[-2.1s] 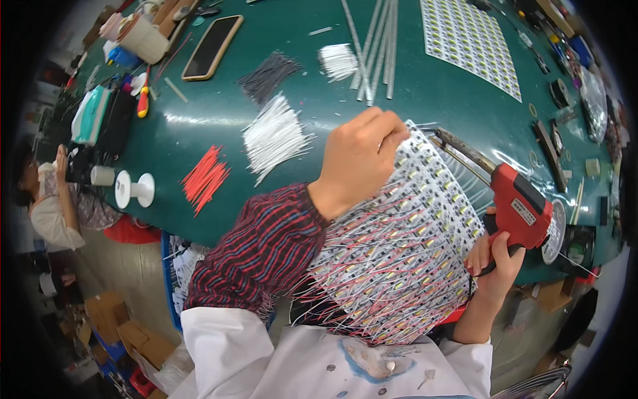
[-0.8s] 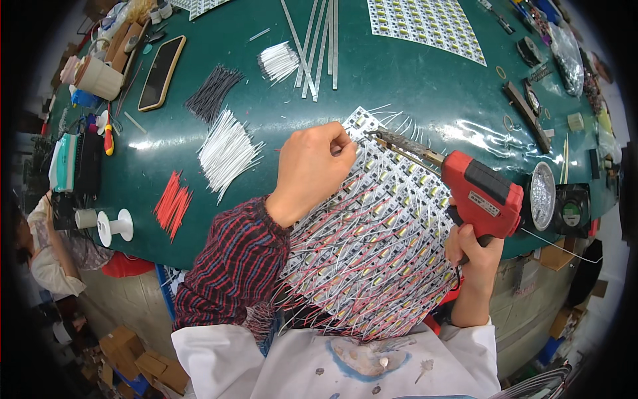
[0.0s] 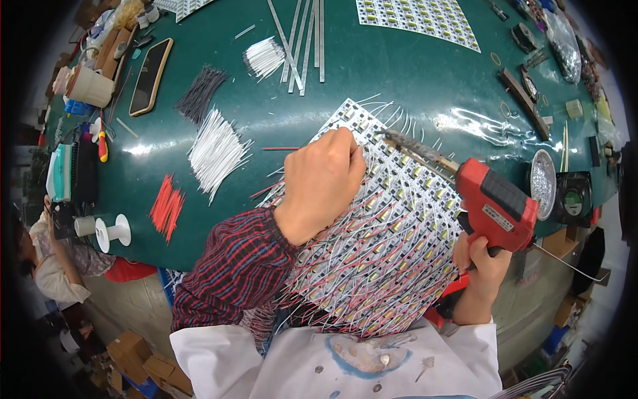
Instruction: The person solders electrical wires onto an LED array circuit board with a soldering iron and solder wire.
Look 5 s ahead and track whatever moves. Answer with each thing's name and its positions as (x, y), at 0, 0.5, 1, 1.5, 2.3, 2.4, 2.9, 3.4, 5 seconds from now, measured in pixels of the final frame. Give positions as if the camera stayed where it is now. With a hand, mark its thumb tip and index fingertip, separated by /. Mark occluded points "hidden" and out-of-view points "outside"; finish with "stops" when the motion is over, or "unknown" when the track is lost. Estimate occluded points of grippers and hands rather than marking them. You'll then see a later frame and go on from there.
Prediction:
red soldering gun: (492, 202) (481, 198) (500, 203) (507, 214) (491, 211) (498, 213) (510, 217) (507, 225) (499, 235)
left hand: (359, 148)/(347, 155) (357, 151)/(345, 155) (346, 152)/(339, 152) (374, 156)/(363, 158) (371, 159)/(363, 161) (372, 159)/(364, 160) (330, 123)/(310, 124) (209, 88)/(204, 87) (386, 175)/(374, 177)
right hand: (472, 234)/(472, 221) (461, 233)/(465, 212) (488, 234)/(477, 209) (493, 245)/(484, 214) (470, 244)/(473, 227) (486, 243)/(474, 219) (499, 241)/(487, 222) (493, 249)/(484, 227) (492, 267)/(478, 238)

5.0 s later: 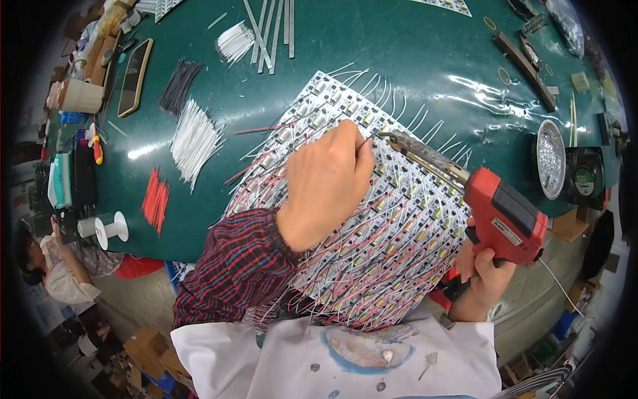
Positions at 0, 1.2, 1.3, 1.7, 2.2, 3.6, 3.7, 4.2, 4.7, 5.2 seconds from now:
red soldering gun: (501, 212) (496, 209) (495, 209) (502, 213) (510, 221) (508, 231) (511, 234) (513, 244) (499, 241) (506, 237)
small bunch of black wires: (365, 142) (363, 145) (364, 145) (352, 151) (335, 160) (382, 156) (367, 167) (387, 164) (388, 163) (396, 160)
right hand: (492, 251)/(479, 216) (484, 244)/(474, 217) (482, 245)/(474, 219) (485, 248)/(478, 216) (493, 254)/(486, 217) (493, 268)/(482, 226) (496, 268)/(486, 227) (500, 281)/(492, 235) (472, 276)/(480, 237) (488, 265)/(479, 233)

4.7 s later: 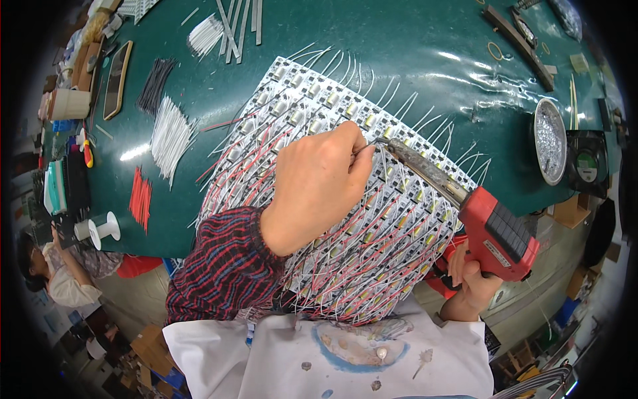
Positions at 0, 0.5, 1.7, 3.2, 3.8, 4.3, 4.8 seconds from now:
red soldering gun: (494, 230) (501, 226) (516, 245) (522, 243) (522, 244) (522, 243) (510, 255)
small bunch of black wires: (367, 147) (376, 143) hidden (361, 100) (350, 103) (363, 122) (393, 157)
left hand: (367, 150)/(353, 154) (374, 148)/(361, 150) (387, 160)/(378, 164) (357, 100)/(364, 114) (356, 110)/(356, 82) (362, 117)/(361, 102) (382, 164)/(376, 171)
right hand: (464, 269)/(474, 225) (481, 257)/(472, 221) (498, 280)/(486, 232) (504, 280)/(487, 231) (503, 278)/(490, 232) (500, 280)/(488, 232) (489, 285)/(479, 239)

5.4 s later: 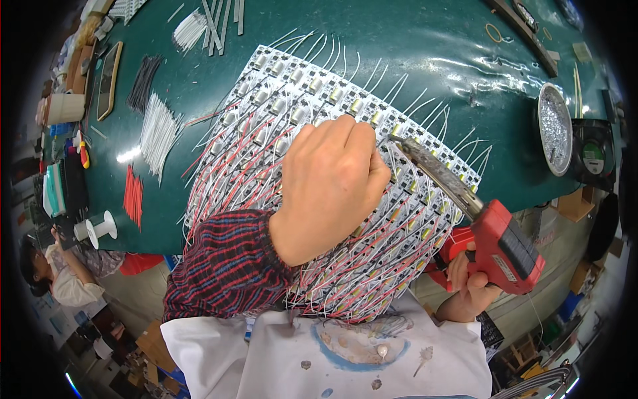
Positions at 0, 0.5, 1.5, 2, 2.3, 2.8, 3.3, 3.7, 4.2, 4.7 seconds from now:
red soldering gun: (503, 243) (503, 241) (506, 225) (486, 226) (484, 232) (477, 231) (481, 235) (492, 255) (511, 266) (519, 259)
small bunch of black wires: hidden hidden hidden hidden hidden hidden (148, 56) (188, 47) (404, 151) (390, 149)
left hand: (369, 155)/(362, 159) (370, 155)/(363, 159) (384, 161)/(373, 155) (163, 75)/(155, 75) (155, 69)/(148, 74) (151, 64)/(143, 69) (144, 60)/(141, 59) (193, 62)/(197, 58) (393, 159)/(381, 162) (384, 162)/(371, 168)
right hand: (484, 281)/(476, 236) (496, 278)/(487, 229) (479, 252)/(486, 210) (456, 247)/(468, 211) (454, 253)/(464, 214) (448, 251)/(456, 215) (449, 258)/(456, 217) (459, 275)/(464, 230) (486, 293)/(483, 241) (501, 301)/(489, 241)

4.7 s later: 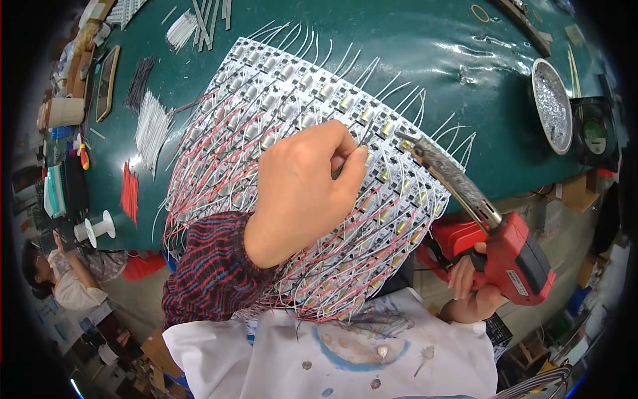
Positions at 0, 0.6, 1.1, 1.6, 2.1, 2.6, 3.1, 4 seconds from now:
red soldering gun: (515, 254) (501, 247) (505, 248) (501, 245) (501, 247) (574, 283) (575, 244) (515, 264)
small bunch of black wires: (364, 138) (366, 145) (368, 142) (369, 141) (367, 139) (360, 144) (397, 160) (393, 152)
left hand: (358, 151)/(345, 158) (362, 155)/(351, 159) (362, 153)/(351, 158) (364, 152)/(351, 158) (363, 152)/(349, 156) (354, 159)/(341, 165) (391, 163)/(391, 161) (382, 165)/(377, 161)
right hand: (495, 301)/(483, 235) (479, 284)/(468, 236) (474, 286)/(469, 231) (477, 289)/(468, 227) (486, 296)/(476, 229) (538, 304)/(556, 235) (556, 263)/(551, 217) (493, 308)/(485, 242)

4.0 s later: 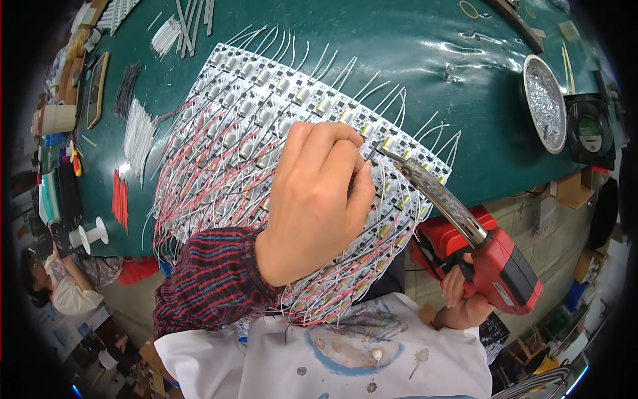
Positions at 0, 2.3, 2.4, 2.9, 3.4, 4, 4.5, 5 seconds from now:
red soldering gun: (503, 266) (504, 269) (509, 273) (522, 274) (524, 285) (505, 280) (511, 286) (504, 281)
small bunch of black wires: (370, 156) (387, 170) (391, 173) (409, 190) (413, 184) (406, 184) stops
left hand: (359, 169)/(354, 166) (373, 177)/(371, 181) unknown
right hand: (481, 312)/(472, 244) (479, 310)/(477, 257) (482, 313)/(478, 256) (497, 313)/(491, 254) (497, 320)/(492, 265) (484, 321)/(474, 269) (478, 329)/(474, 267) (485, 319)/(471, 278)

